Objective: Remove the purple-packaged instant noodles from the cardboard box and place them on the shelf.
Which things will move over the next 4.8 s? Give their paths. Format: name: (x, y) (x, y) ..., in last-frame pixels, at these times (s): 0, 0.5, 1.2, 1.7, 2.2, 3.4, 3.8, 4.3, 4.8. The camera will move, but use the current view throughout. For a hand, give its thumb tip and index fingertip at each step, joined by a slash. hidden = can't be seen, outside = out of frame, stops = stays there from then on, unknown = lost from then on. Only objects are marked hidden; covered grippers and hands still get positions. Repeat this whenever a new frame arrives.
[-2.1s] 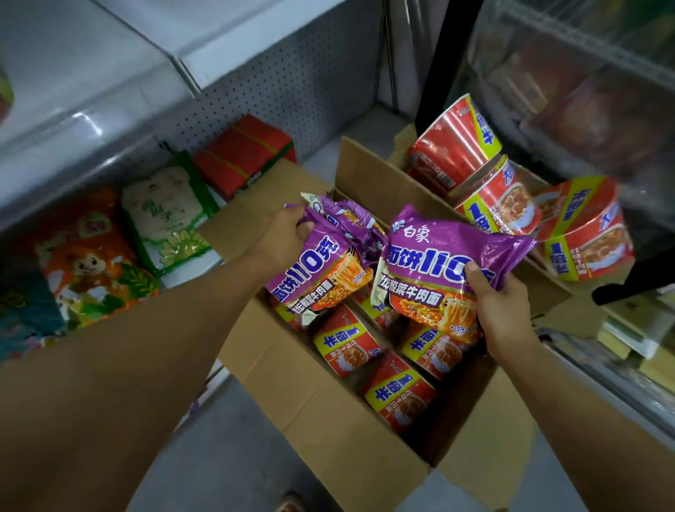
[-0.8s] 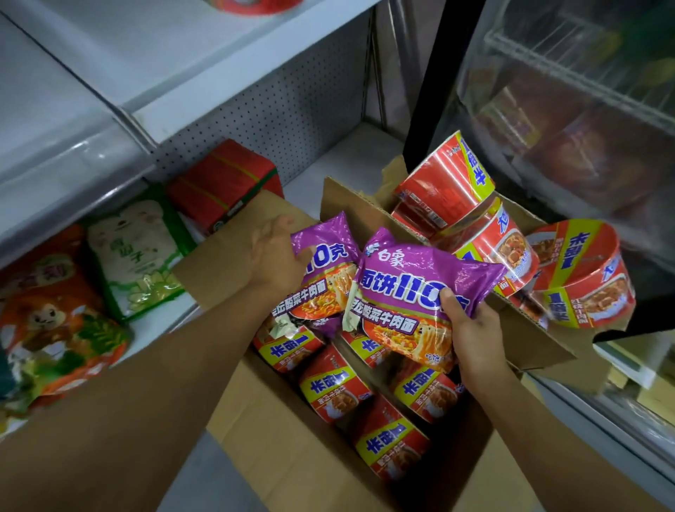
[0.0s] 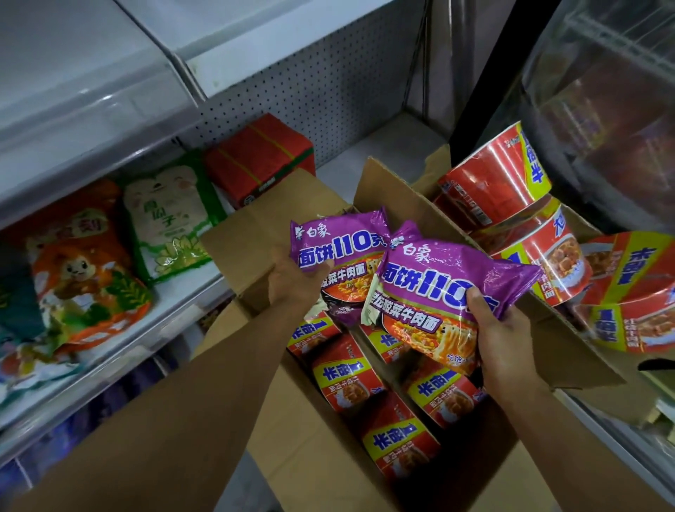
purple instant noodle packet: (441, 295) (449, 282) hidden hidden hidden hidden hidden hidden hidden
purple instant noodle packet: (343, 257) (340, 251) outside hidden hidden hidden hidden hidden hidden
left hand: (330, 261)/(296, 252) (321, 241)/(297, 234) unknown
right hand: (471, 285)/(466, 285) (476, 266)/(473, 268) unknown

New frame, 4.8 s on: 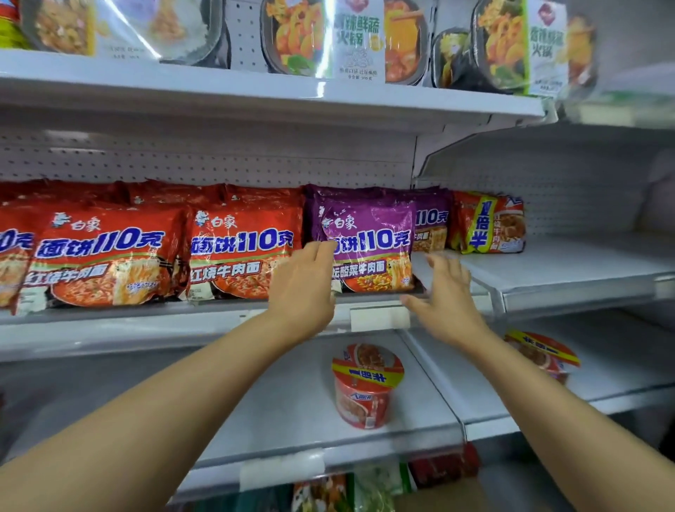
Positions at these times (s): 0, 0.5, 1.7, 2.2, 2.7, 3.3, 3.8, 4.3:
left hand: (330, 288)/(333, 240) (378, 431)/(381, 374) outside outside outside outside outside outside
right hand: (400, 291)/(426, 251) (446, 462)/(469, 394) outside outside outside outside outside outside

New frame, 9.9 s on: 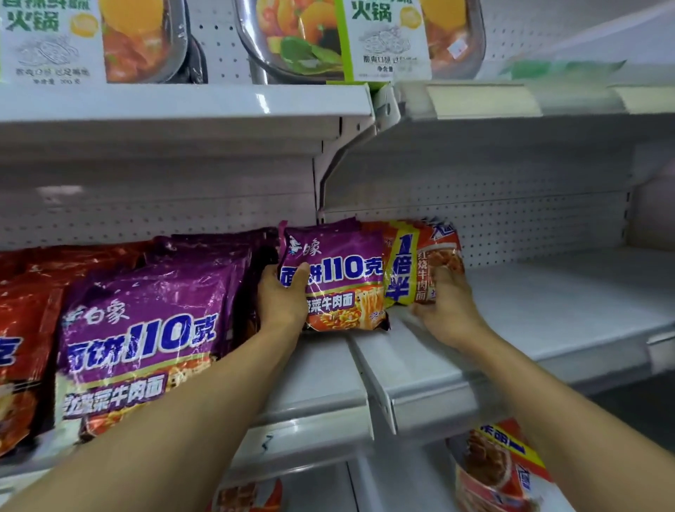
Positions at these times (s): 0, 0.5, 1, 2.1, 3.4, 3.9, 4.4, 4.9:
purple instant noodle packet: (333, 279) (327, 284) (325, 283) (273, 316) hidden hidden hidden hidden
left hand: (302, 260)/(295, 264) (296, 270)/(277, 269) (312, 289)/(262, 263) (346, 457)/(318, 370) outside outside outside outside
right hand: (410, 308)/(416, 280) (398, 304)/(409, 273) (395, 307)/(407, 270) outside/(486, 428) outside outside outside outside

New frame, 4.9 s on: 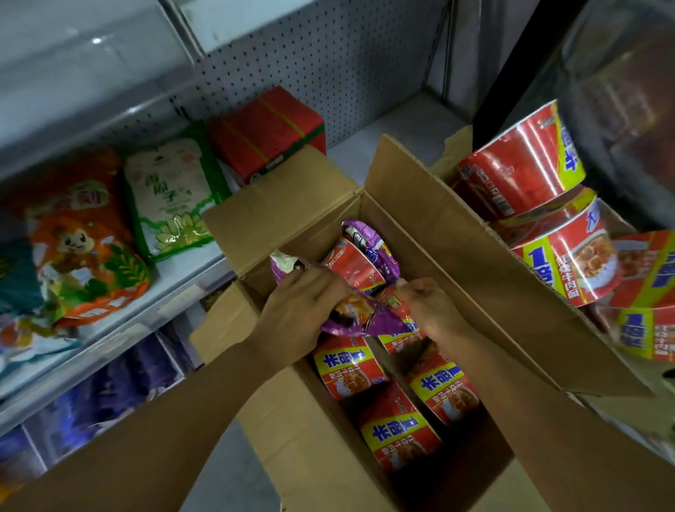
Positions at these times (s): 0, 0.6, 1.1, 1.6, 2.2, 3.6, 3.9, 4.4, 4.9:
purple instant noodle packet: (343, 303) (352, 287) (347, 309) (323, 299) (315, 283) (291, 300) (299, 299) (314, 296) (310, 292)
purple instant noodle packet: (372, 249) (372, 249) (372, 249) (372, 249) (365, 245) (382, 314) (381, 314) (393, 311) (389, 307)
left hand: (326, 329)/(342, 294) (328, 314)/(323, 293) (331, 286)/(303, 256) (309, 281)/(300, 273) (304, 264)/(285, 254) (283, 275)/(259, 278) (290, 270)/(266, 272) (308, 271)/(286, 264) (300, 268)/(277, 265)
right hand: (399, 278)/(403, 287) (361, 278)/(376, 273) (363, 298)/(360, 261) (388, 258)/(388, 256) (397, 264)/(397, 260) (369, 269)/(378, 268) (377, 278)/(389, 260) (405, 320)/(438, 316) (399, 307)/(427, 314)

